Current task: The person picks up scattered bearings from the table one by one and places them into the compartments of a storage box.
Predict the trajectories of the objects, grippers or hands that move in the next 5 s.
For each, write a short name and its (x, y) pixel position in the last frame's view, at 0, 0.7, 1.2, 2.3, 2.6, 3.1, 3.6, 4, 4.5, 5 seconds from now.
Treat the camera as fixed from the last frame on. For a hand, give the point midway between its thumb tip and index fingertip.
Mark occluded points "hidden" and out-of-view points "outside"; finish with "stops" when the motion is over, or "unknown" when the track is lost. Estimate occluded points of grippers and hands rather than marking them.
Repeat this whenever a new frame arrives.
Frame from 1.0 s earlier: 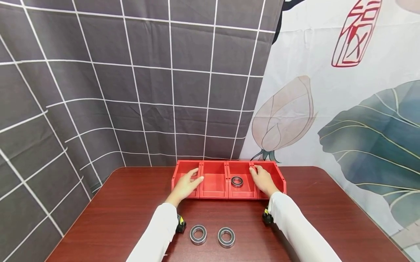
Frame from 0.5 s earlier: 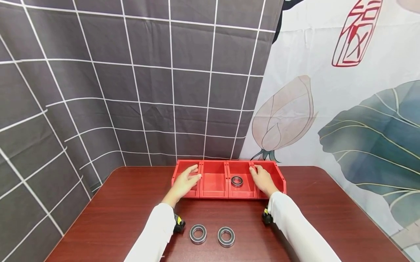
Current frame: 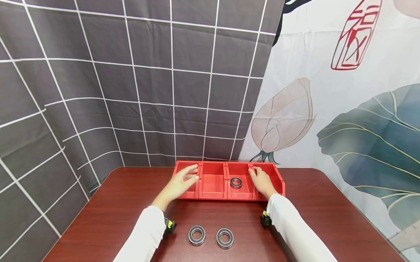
steel ball bearing: (197, 235) (197, 235) (197, 235) (197, 236) (196, 236) (197, 236) (197, 235) (198, 226) (199, 217) (200, 206)
left hand: (200, 173) (209, 202) (208, 224) (205, 241) (204, 241) (204, 240) (204, 241) (205, 230) (207, 219) (208, 209)

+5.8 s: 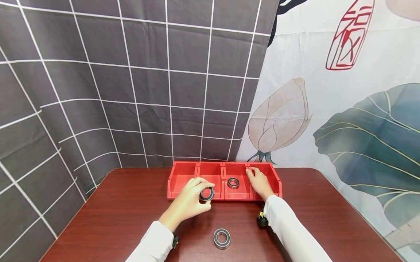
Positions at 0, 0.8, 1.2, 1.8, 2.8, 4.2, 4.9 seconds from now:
steel ball bearing: (207, 193) (209, 182) (211, 180) (211, 178) (213, 179) (213, 182) hidden
left hand: (215, 195) (217, 183) (217, 182) (218, 180) (219, 182) (217, 187) (217, 188)

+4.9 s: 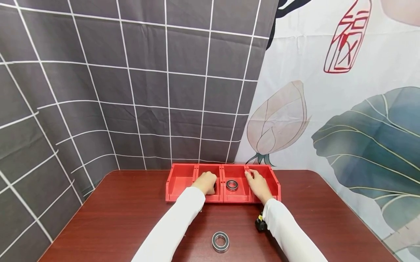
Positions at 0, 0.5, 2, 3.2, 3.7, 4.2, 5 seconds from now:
left hand: (215, 190) (216, 190) (219, 188) (231, 213) (233, 231) (231, 243) (228, 249)

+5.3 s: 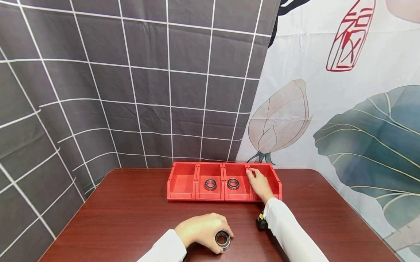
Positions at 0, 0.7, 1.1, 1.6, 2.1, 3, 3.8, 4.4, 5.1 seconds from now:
steel ball bearing: (222, 239) (223, 239) (222, 236) (217, 228) (209, 216) (190, 193) (184, 181) (184, 179) (186, 178)
left hand: (229, 247) (229, 246) (229, 243) (224, 235) (216, 221) (198, 196) (190, 184) stops

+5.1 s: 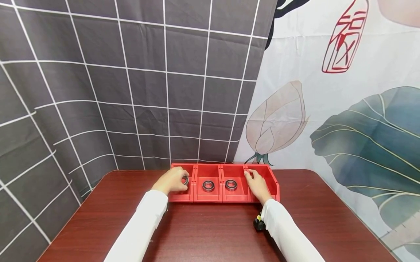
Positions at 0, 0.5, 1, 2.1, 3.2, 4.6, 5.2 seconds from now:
left hand: (189, 183) (190, 185) (190, 187) (190, 188) (191, 180) (191, 180) (199, 185)

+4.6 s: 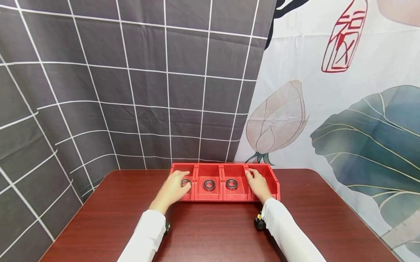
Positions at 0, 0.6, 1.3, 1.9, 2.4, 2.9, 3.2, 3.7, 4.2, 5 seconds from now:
left hand: (192, 179) (200, 184) (208, 196) (209, 205) (211, 209) (209, 209) (209, 208) (209, 210) (209, 212) (210, 214)
right hand: (251, 170) (251, 171) (251, 171) (250, 170) (251, 171) (251, 173) (252, 176) (244, 186) (232, 204) (229, 217)

